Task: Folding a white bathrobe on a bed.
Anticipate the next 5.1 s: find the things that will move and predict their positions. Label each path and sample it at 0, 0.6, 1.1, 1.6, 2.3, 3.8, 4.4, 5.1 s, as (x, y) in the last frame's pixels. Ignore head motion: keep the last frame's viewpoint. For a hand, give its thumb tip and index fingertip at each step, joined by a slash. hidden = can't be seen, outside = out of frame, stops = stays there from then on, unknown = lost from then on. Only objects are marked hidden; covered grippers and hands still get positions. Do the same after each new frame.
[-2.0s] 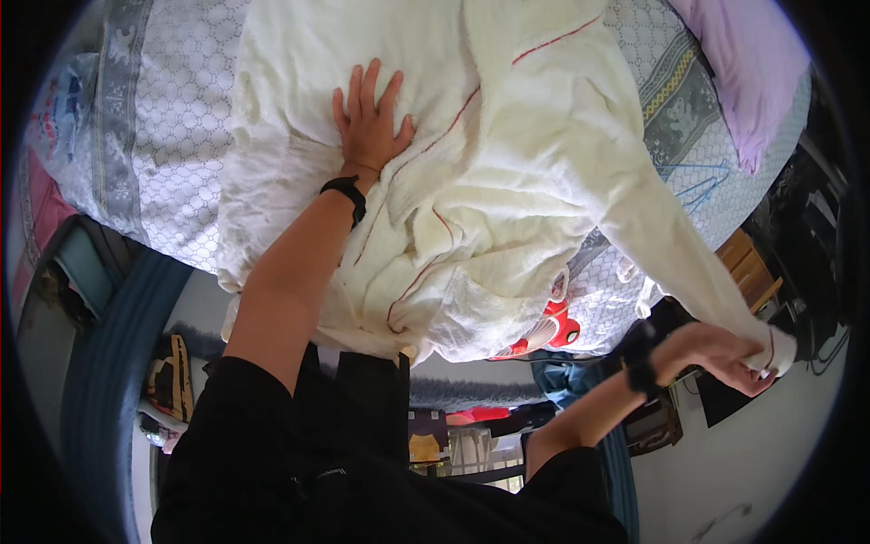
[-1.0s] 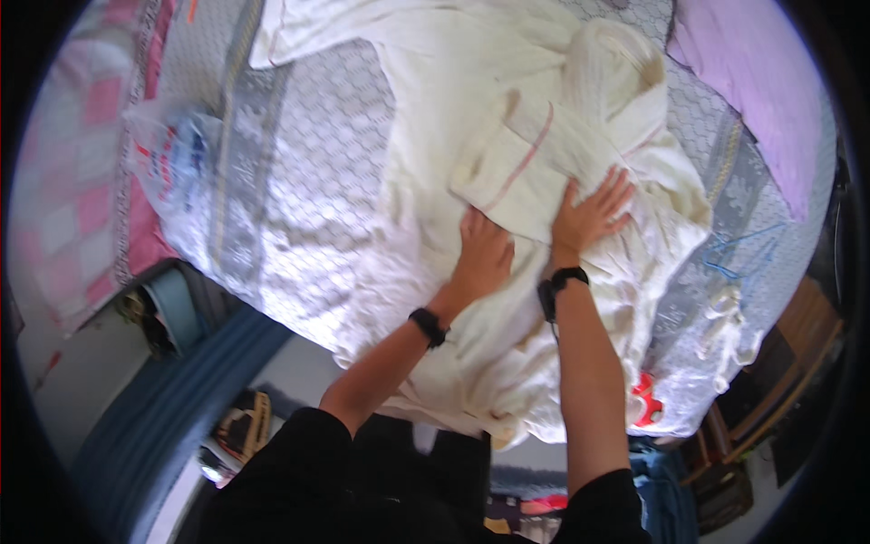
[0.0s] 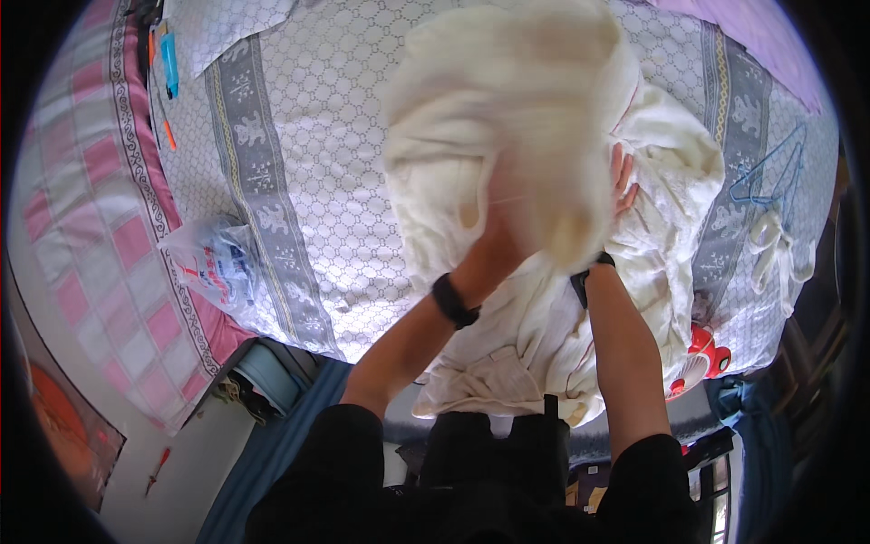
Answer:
white bathrobe with red piping: (530, 204) (557, 214) (545, 234) (553, 224) (545, 235) (573, 220) (583, 238) (574, 453)
left hand: (572, 168)/(553, 121) (553, 172)/(554, 132) (443, 338)/(410, 315) (449, 370)/(445, 356) (389, 420)/(402, 414) (487, 223)/(461, 193) (485, 218)/(468, 192) (452, 484)/(472, 463)
right hand: (575, 179)/(603, 145) (564, 165)/(575, 151) (636, 330)/(653, 315) (609, 376)/(618, 371) (573, 364)/(568, 350) (610, 94)/(655, 40) (655, 261)/(690, 235) outside

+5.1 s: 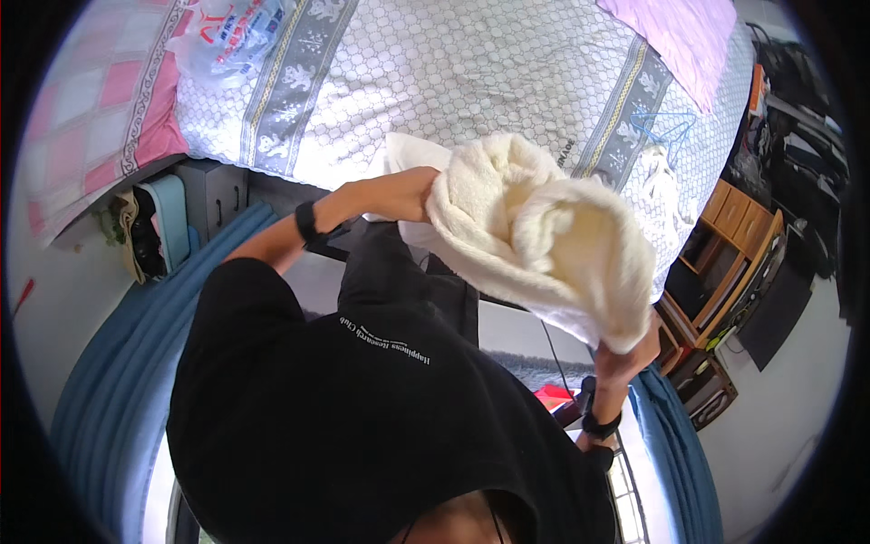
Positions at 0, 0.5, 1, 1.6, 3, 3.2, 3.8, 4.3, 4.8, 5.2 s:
white bathrobe with red piping: (537, 231) (543, 63) (569, 27) (485, 85) (453, 100) (463, 105) (469, 115) stops
left hand: (450, 218)/(473, 188) outside unknown
right hand: (603, 313)/(626, 297) (728, 37)/(737, 23) unknown

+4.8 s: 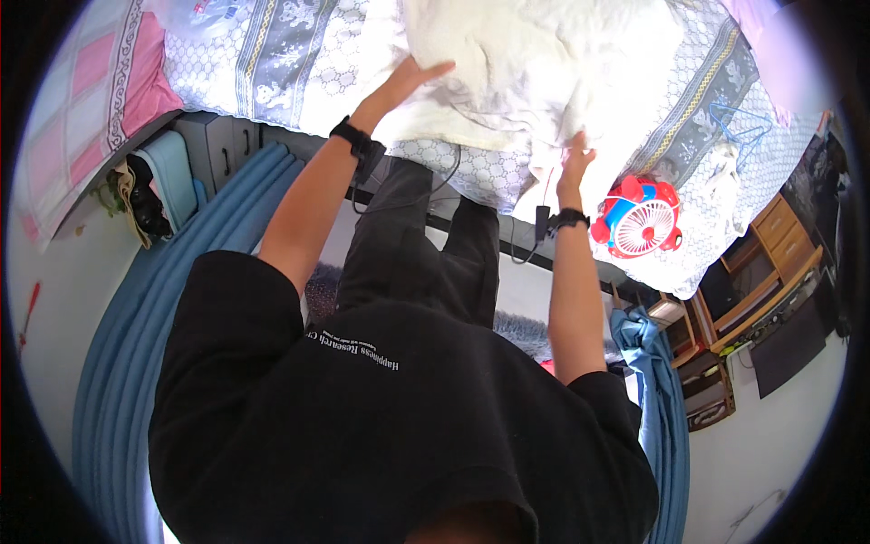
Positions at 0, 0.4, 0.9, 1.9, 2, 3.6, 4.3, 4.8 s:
white bathrobe with red piping: (530, 61) (522, 63) (522, 35) (513, 55) (517, 57) (549, 33) (532, 16) (555, 19)
left hand: (454, 69)/(445, 54) (444, 123)/(443, 100) (445, 163)/(455, 133) (461, 147)/(460, 120) (462, 145)/(457, 121) (469, 132)/(471, 113) (462, 134)/(465, 116) (463, 132)/(463, 115)
right hand: (576, 131)/(584, 141) (535, 133)/(557, 141) (571, 103)/(592, 101) (535, 136)/(538, 140) (535, 135)/(538, 140) unknown

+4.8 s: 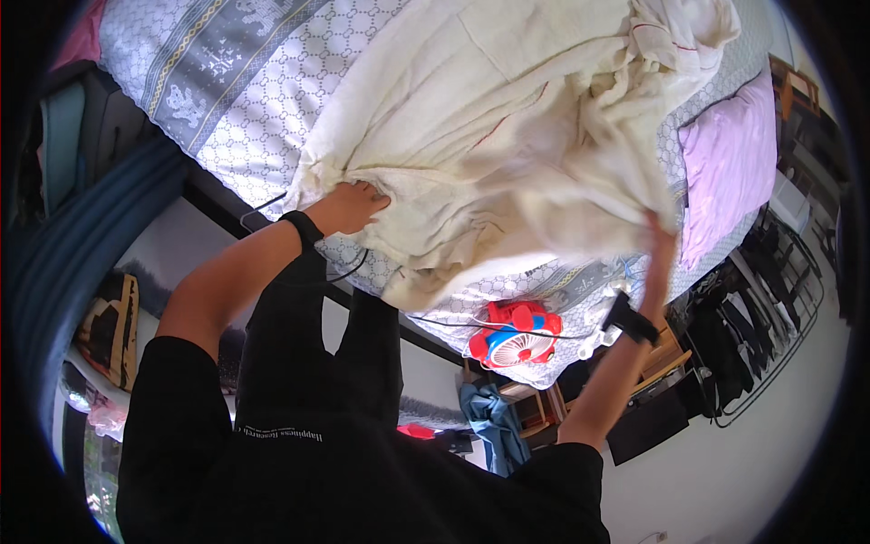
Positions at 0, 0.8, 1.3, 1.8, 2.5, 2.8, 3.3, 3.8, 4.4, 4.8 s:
white bathrobe with red piping: (517, 129) (492, 153) (462, 195) (427, 208) (422, 198) (439, 196) (437, 196) (418, 197) (436, 177) (432, 168)
left hand: (375, 222)/(381, 203) (373, 219)/(380, 201) (330, 207)/(338, 190) (237, 157)/(237, 145) (308, 146)/(304, 111) (315, 216)/(335, 207) (338, 214)/(357, 196) (308, 239)/(335, 238) (284, 214)/(311, 195) (193, 202)/(206, 177)
right hand: (647, 214)/(643, 217) (433, 223)/(473, 200) (467, 290)/(493, 296) (495, 325)/(511, 324) (437, 270)/(464, 270) (443, 302)/(459, 290) (431, 293)/(445, 284) (383, 257)/(404, 235) (422, 258)/(438, 255) (413, 253)/(419, 252)

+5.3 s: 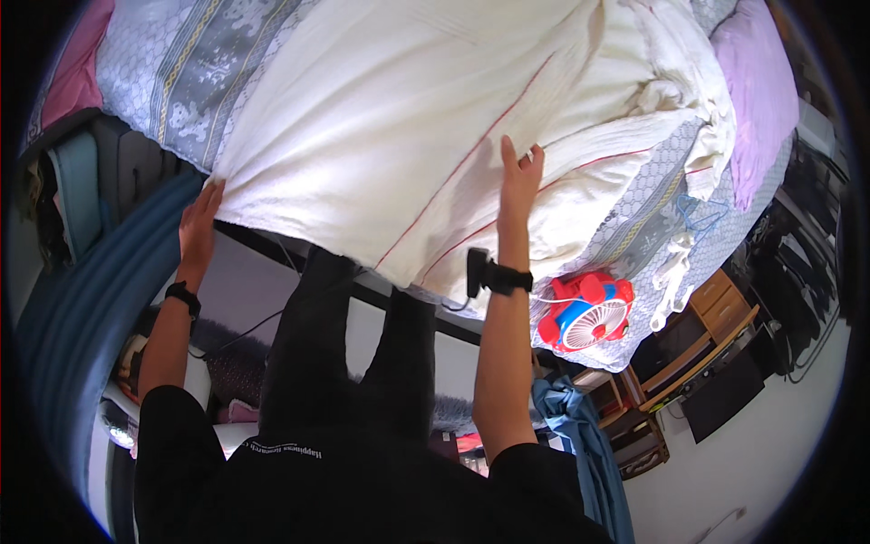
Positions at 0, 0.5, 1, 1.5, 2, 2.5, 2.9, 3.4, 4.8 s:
white bathrobe with red piping: (476, 116) (508, 76) (534, 48) (519, 24) (538, 33) (529, 19) (520, 38) (517, 4) (524, 44)
left hand: (208, 210)/(223, 182) (381, 64)/(395, 21) (450, 45)/(462, 9) (434, 59)/(443, 24) (432, 62)/(442, 28) (440, 58)/(452, 24) (448, 59)/(459, 25) (454, 59)/(465, 27) (439, 54)/(450, 21)
right hand: (503, 145)/(515, 148) (487, 172)/(493, 173) outside outside unknown

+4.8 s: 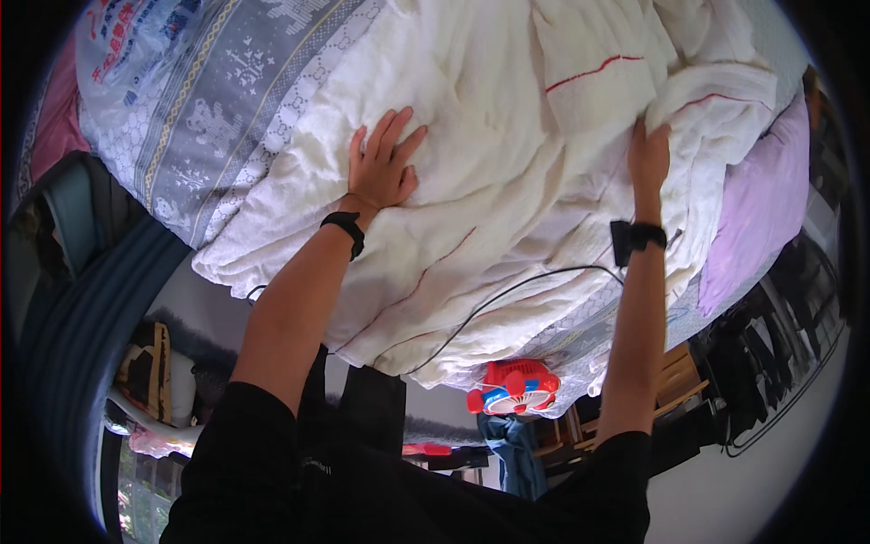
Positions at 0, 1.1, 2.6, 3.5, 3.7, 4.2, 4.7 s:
white bathrobe with red piping: (503, 156) (481, 202) (477, 231) (483, 198) (486, 213) (483, 198) (470, 188)
left hand: (406, 167)/(423, 132) (405, 160)/(422, 126) (428, 140)/(448, 102) (392, 156)/(411, 118) (391, 154)/(407, 117) (399, 161)/(419, 124) (404, 161)/(423, 125)
right hand: (637, 118)/(653, 131) (470, 232)/(543, 220) (435, 303)/(453, 292) (678, 270)/(680, 273) (715, 259)/(724, 262) (604, 177)/(665, 160) (707, 137)/(715, 137)

